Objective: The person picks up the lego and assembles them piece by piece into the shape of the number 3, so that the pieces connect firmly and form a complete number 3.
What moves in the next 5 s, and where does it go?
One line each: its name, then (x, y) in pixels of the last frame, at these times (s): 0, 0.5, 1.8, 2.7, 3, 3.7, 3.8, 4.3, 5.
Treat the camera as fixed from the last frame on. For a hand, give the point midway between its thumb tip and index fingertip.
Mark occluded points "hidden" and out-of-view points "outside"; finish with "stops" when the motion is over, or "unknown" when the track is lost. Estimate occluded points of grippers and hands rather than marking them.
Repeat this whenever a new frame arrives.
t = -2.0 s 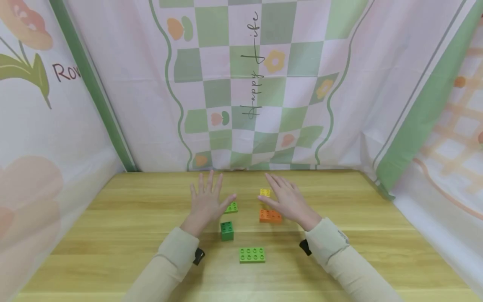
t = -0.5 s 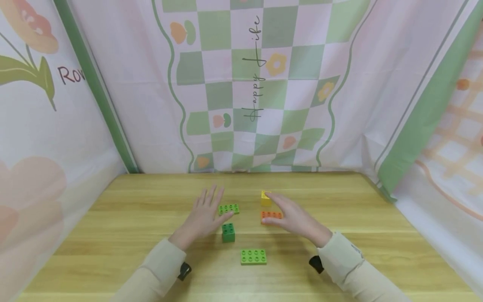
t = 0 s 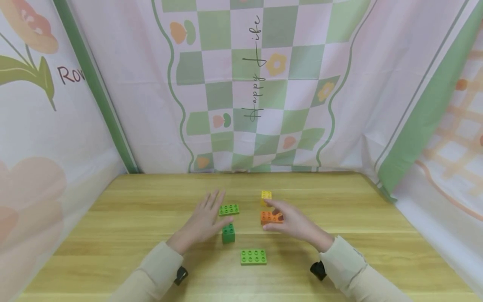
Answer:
left hand: (237, 204) (238, 208) (240, 221) (240, 225) unknown
right hand: (273, 213) (272, 223) (269, 240) (274, 253) (275, 256) stops

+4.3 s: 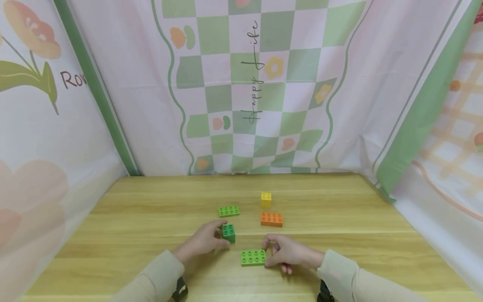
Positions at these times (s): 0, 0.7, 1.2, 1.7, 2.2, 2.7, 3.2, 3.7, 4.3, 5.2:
dark green square brick: (229, 233) (228, 233) (231, 233) (240, 237) (250, 243) (259, 247) stops
left hand: (239, 232) (239, 235) (242, 235) (250, 238) (261, 245) (269, 251) (271, 253) (272, 253) (271, 254) (271, 257)

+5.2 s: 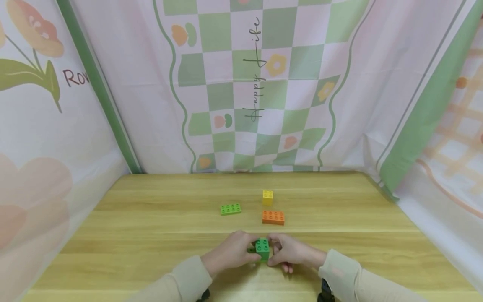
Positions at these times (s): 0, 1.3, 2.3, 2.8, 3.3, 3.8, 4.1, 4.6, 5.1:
left hand: (272, 255) (270, 256) (272, 254) (271, 256) (268, 246) (254, 221) (244, 209) (236, 202) (236, 202)

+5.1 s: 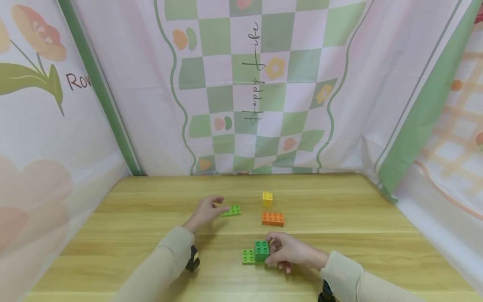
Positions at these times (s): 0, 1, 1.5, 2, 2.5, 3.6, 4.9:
light green flat brick: (232, 210) (232, 210) (231, 211) (233, 209) (235, 208) (240, 212) (247, 220)
left hand: (236, 203) (237, 210) (238, 211) (239, 210) (242, 210) (246, 214) (253, 222)

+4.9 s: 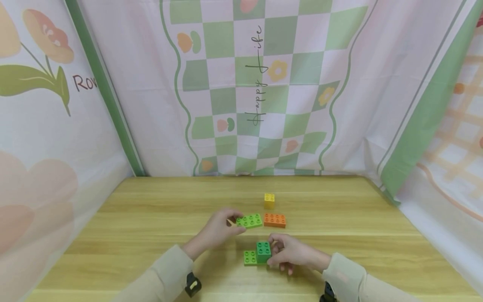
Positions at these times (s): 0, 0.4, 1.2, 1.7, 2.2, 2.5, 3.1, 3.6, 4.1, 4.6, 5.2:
light green flat brick: (250, 221) (252, 225) (254, 233) (256, 240) (257, 243) (257, 245) stops
left hand: (255, 223) (258, 228) (260, 235) (262, 241) (263, 245) (264, 247) stops

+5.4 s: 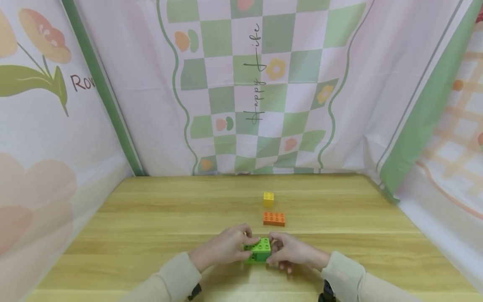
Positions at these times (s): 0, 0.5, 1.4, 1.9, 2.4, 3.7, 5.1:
right hand: (277, 256) (277, 256) (277, 256) (277, 256) (277, 256) (290, 208) (288, 180)

